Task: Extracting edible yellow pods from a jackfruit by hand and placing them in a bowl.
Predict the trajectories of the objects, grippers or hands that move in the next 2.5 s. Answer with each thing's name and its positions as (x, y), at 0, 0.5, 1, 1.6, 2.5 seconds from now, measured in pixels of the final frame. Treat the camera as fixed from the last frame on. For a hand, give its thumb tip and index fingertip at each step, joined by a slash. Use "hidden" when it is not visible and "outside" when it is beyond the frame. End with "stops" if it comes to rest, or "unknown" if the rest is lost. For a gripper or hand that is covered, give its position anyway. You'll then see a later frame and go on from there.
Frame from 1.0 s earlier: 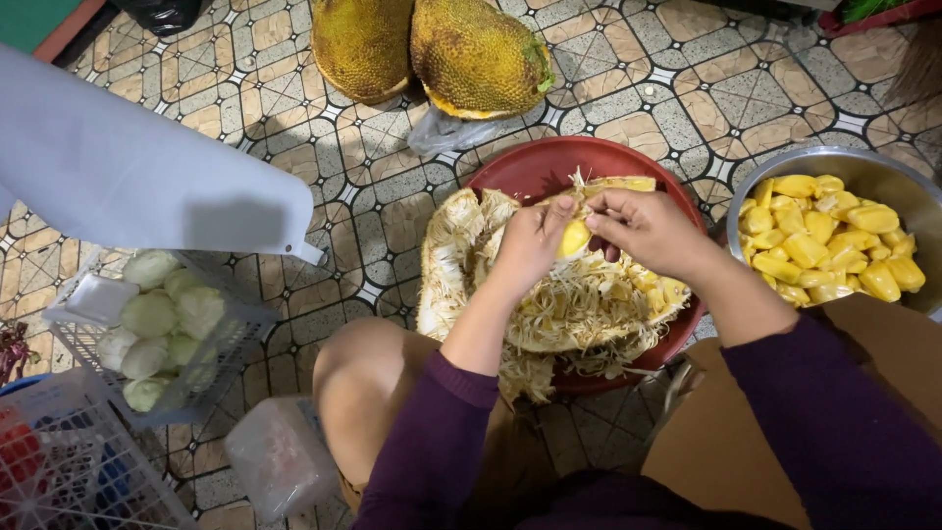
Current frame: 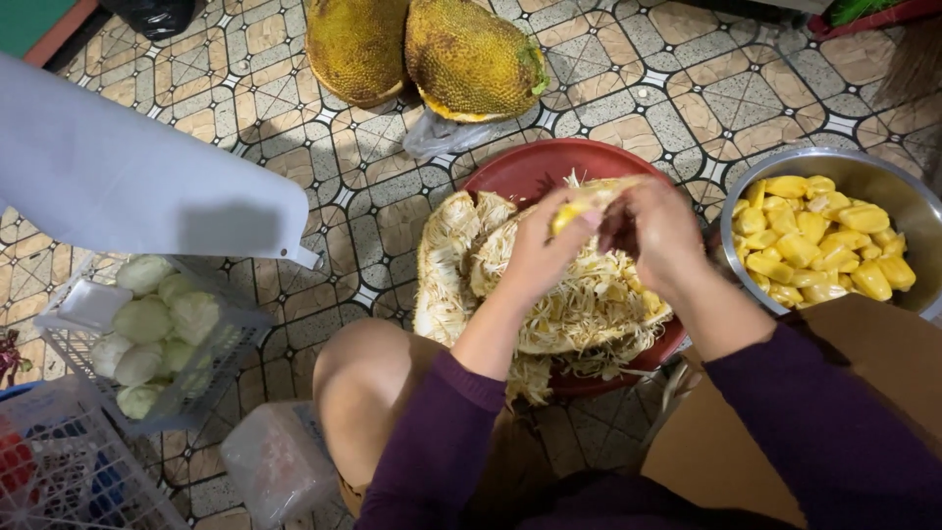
yellow jackfruit pod: (570, 216) (571, 201) (549, 204) (534, 217) (536, 215)
left hand: (601, 218)/(595, 201) (571, 206)/(576, 195) (562, 205)/(545, 195) (537, 202)/(548, 187) (508, 186)/(530, 189)
right hand: (628, 190)/(608, 211) (585, 203)/(586, 185) (606, 189)/(592, 198) (610, 191)/(586, 190) (573, 217)/(565, 205)

